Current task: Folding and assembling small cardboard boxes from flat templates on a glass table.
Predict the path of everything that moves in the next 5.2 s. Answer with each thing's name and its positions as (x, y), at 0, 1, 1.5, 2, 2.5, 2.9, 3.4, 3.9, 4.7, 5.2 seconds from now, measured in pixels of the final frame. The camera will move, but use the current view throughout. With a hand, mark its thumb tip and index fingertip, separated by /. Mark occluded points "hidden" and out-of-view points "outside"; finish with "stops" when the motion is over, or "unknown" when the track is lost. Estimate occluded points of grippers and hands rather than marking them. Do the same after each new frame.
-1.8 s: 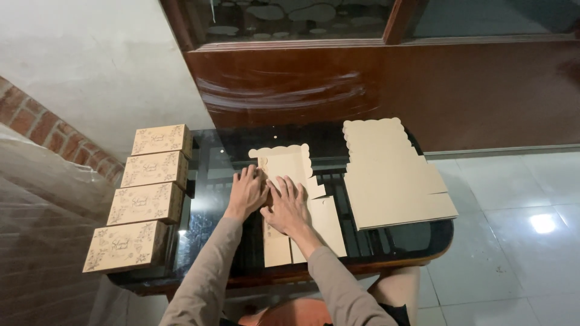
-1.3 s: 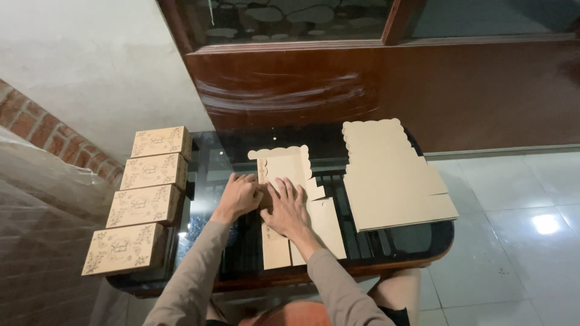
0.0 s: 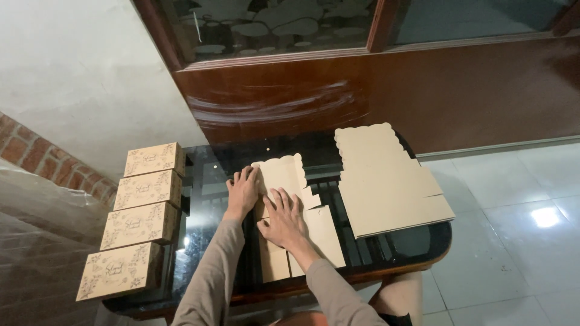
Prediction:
left hand: (258, 183)/(257, 171) (258, 188)/(252, 172) (260, 187)/(253, 167) (273, 213)/(257, 199) (329, 261)/(311, 231) (311, 247)/(289, 229) (277, 243)/(273, 223) (269, 239)/(261, 211) (271, 237)/(267, 217) (291, 272)/(294, 246)
right hand: (260, 223)/(263, 198) (261, 223)/(266, 202) (261, 223)/(265, 201) (287, 202)/(284, 192) (303, 190)/(298, 182) (312, 189)/(301, 182) (303, 191)/(298, 182) (294, 198)/(291, 186) (307, 283)/(306, 240) (308, 267)/(309, 242)

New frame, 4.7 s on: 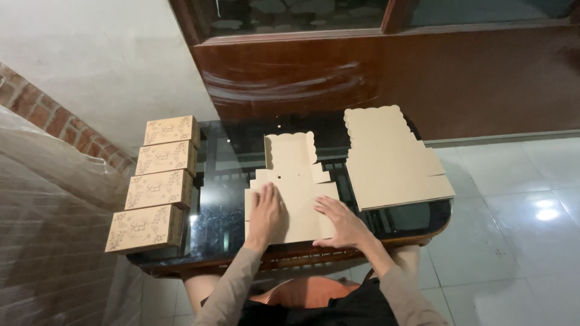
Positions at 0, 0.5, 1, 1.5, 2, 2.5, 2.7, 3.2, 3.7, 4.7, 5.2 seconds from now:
left hand: (282, 205)/(278, 187) (298, 239)/(301, 216) (299, 210)/(300, 203) (328, 216)/(308, 208) (327, 200)/(318, 205) (322, 203)/(317, 205) (323, 204)/(319, 207) (318, 201)/(313, 206) (325, 205)/(316, 204) (326, 196)/(320, 207) (318, 205)/(318, 209)
right hand: (314, 247)/(314, 209) (315, 232)/(316, 211) (336, 205)/(343, 188) (338, 211)/(337, 195) (348, 208)/(342, 197) (342, 207)/(345, 198) (335, 207)/(338, 203) (337, 197)/(343, 194) (330, 184)/(326, 193) (324, 201)/(324, 199) (328, 201)/(326, 203)

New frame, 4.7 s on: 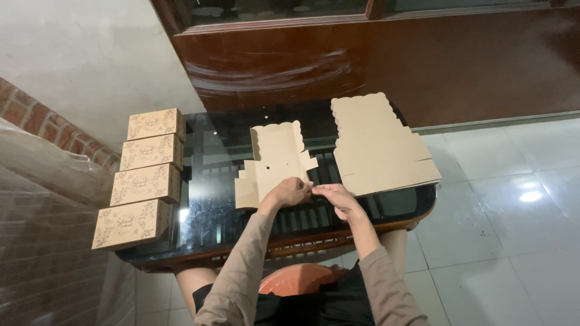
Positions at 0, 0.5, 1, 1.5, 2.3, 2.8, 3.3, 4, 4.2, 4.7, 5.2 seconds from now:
left hand: (313, 184)/(307, 196) (306, 193)/(306, 197) (307, 192)/(306, 193) (308, 189)/(308, 193) (310, 190)/(306, 198) (311, 186)/(307, 194) (310, 190)/(308, 195) (308, 190)/(310, 192) (308, 190)/(308, 190) (307, 191)/(309, 190) (263, 183)/(261, 195)

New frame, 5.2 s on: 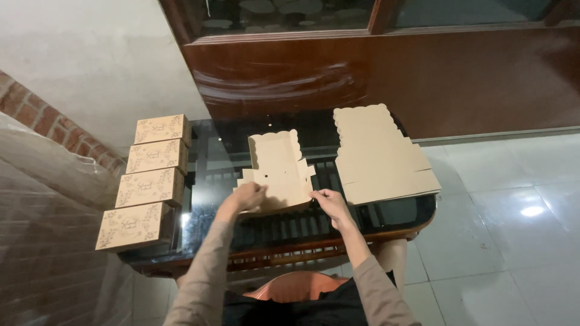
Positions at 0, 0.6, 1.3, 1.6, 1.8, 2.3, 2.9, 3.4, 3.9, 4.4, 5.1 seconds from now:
left hand: (266, 190)/(264, 201) (241, 199)/(241, 196) (241, 214)/(234, 191) (238, 211)/(234, 192) (234, 208)/(232, 191) (239, 203)/(237, 201) (248, 203)/(253, 206) (242, 204)/(249, 209) (246, 204)/(249, 211) (254, 210)/(252, 212) (254, 209)/(251, 211)
right hand: (309, 194)/(312, 197) (244, 219)/(254, 200) (257, 206)/(263, 214) (254, 206)/(261, 210) (253, 206)/(259, 211) (256, 206)/(261, 212) (254, 206)/(259, 218) (257, 207)/(259, 211) stops

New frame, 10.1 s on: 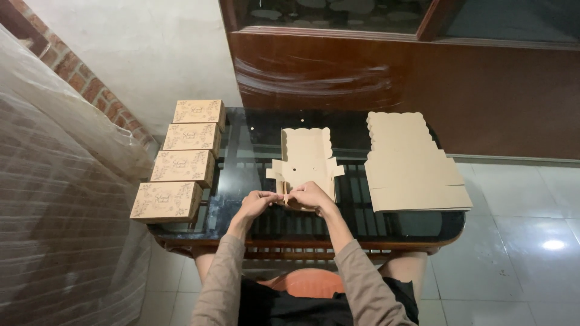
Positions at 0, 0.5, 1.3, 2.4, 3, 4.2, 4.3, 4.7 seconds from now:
left hand: (281, 199)/(281, 200) (284, 192)/(279, 201) (290, 191)/(283, 201) (285, 190)/(281, 197) (282, 201)/(282, 194) (282, 197)/(280, 195) (278, 194)/(274, 190) (274, 189)/(272, 174)
right hand: (286, 198)/(287, 198) (284, 199)/(288, 200) (284, 199)/(288, 201) (285, 199)/(287, 202) (285, 198)/(289, 203) (320, 162)/(324, 162) (329, 163)/(344, 157) (325, 188)/(348, 167)

